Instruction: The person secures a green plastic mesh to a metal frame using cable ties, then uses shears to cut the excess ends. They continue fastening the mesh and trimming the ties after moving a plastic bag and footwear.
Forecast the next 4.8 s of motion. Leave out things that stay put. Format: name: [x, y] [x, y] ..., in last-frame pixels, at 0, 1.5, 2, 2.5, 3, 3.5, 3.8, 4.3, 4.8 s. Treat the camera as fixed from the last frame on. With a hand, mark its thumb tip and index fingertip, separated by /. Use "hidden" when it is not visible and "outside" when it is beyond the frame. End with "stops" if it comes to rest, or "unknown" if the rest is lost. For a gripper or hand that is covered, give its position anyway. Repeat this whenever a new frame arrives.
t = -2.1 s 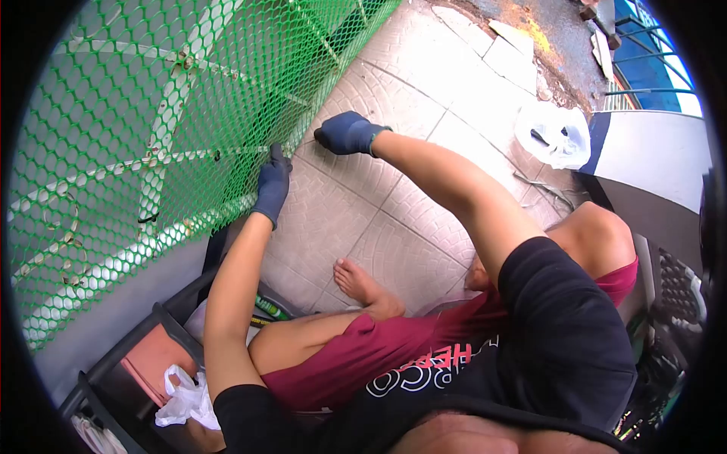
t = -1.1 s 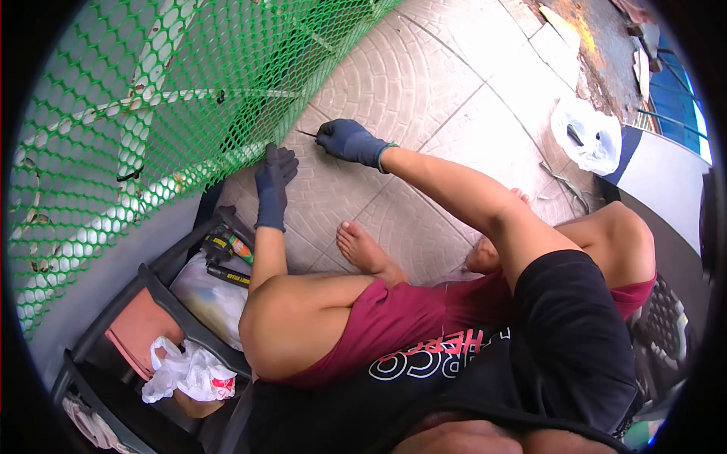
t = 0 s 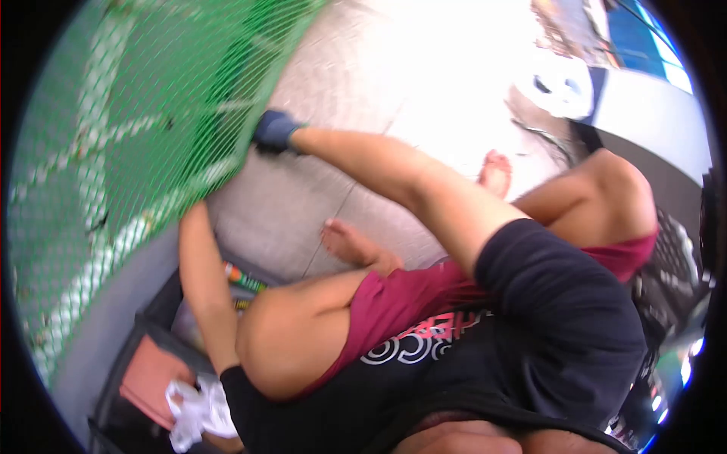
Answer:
black cable tie: hidden [269, 142] [263, 136] [261, 138] [261, 139] [258, 154] [257, 156] [252, 156] [251, 147]
left hand: [194, 125]/[199, 117] [201, 122]/[204, 115] [201, 121]/[205, 115] [199, 124]/[203, 117] [196, 129]/[199, 122] [198, 126]/[201, 120] [210, 141]/[212, 133] [364, 306]/[365, 285] [363, 312]/[370, 290]
right hand: [257, 144]/[253, 136] [279, 157]/[285, 161] [275, 148]/[281, 152] [275, 147]/[282, 147] [268, 153]/[276, 157] [273, 164]/[280, 171] [269, 162]/[274, 162] [261, 164]/[268, 167] [250, 147]/[254, 143]

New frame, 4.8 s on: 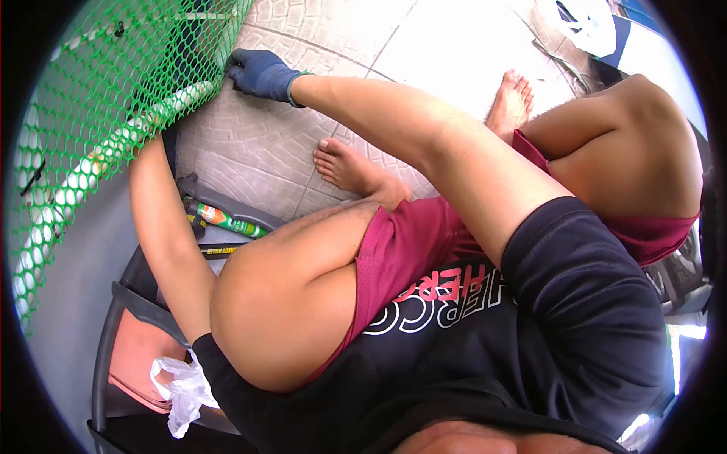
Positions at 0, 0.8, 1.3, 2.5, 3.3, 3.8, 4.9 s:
black cable tie: [228, 67] hidden hidden hidden [254, 50] hidden hidden
left hand: [390, 243]/[399, 206] [180, 109]/[184, 100] [219, 83]/[228, 71] [230, 87]/[228, 80] [234, 114]/[233, 118] unknown
right hand: [226, 66]/[231, 63] [216, 70]/[225, 73] [221, 72]/[227, 72] [242, 53]/[243, 48] unknown

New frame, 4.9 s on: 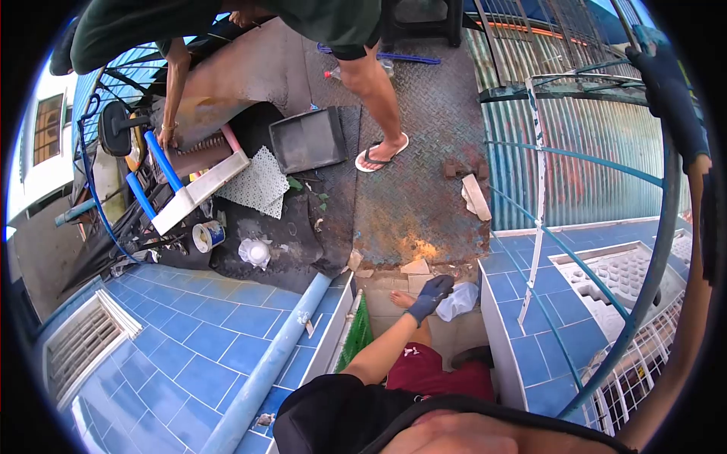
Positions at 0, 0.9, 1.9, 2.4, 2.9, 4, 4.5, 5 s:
left hand: [451, 278]/[453, 280] [428, 298]/[427, 298] [430, 291]/[430, 296] [429, 288]/[429, 291] [422, 288]/[422, 289] [421, 293]/[423, 294] [418, 302]/[418, 301] [421, 305]/[422, 305]
right hand: [636, 55]/[634, 51] [628, 40]/[644, 65] [627, 40]/[644, 64] [628, 40]/[644, 62] [628, 40]/[640, 56] stops

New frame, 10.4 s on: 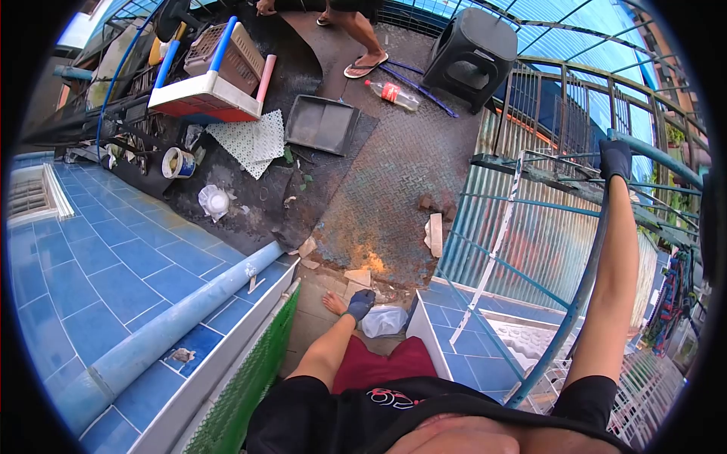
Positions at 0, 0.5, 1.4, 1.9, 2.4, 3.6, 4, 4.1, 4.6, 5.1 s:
left hand: [374, 289]/[373, 295] [377, 289]/[377, 296] [373, 288]/[374, 294] [370, 286]/[370, 293] [372, 287]/[372, 291] [310, 354]/[311, 350] [324, 393]/[325, 387] [325, 406]/[325, 401] [317, 448]/[323, 449] [310, 435]/[315, 432]
right hand: [603, 136]/[608, 146] [603, 138]/[607, 144] [605, 138]/[608, 146] [604, 138]/[605, 149] [606, 140]/[608, 144] [529, 229]/[551, 216] [338, 377]/[344, 369] [352, 394]/[360, 391] [371, 392]/[377, 390] [352, 426]/[357, 422]

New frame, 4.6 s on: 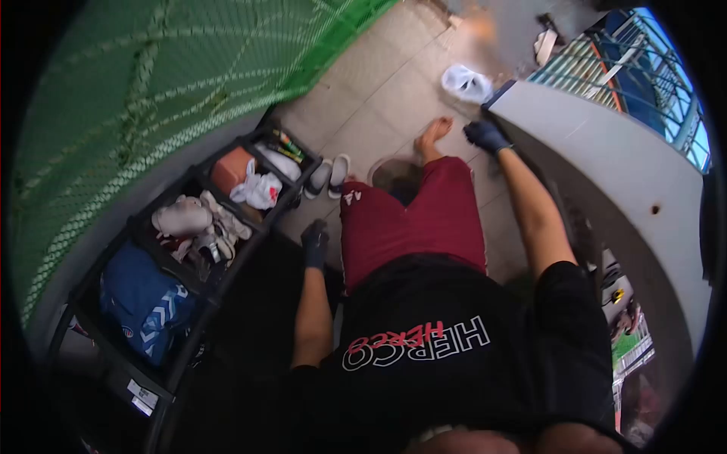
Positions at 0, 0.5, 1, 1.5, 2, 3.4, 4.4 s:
left hand: [319, 218]/[325, 224] [309, 200]/[316, 199] [310, 165]/[315, 164] [312, 91]/[314, 91] [307, 84]/[310, 85] [297, 91]/[298, 89] [310, 91]/[309, 90]
right hand: [463, 128]/[467, 134] [384, 199]/[391, 197] [387, 162]/[394, 162] [345, 104]/[349, 100] [318, 91]/[320, 91] [311, 90]/[310, 89] [311, 87]/[310, 84]

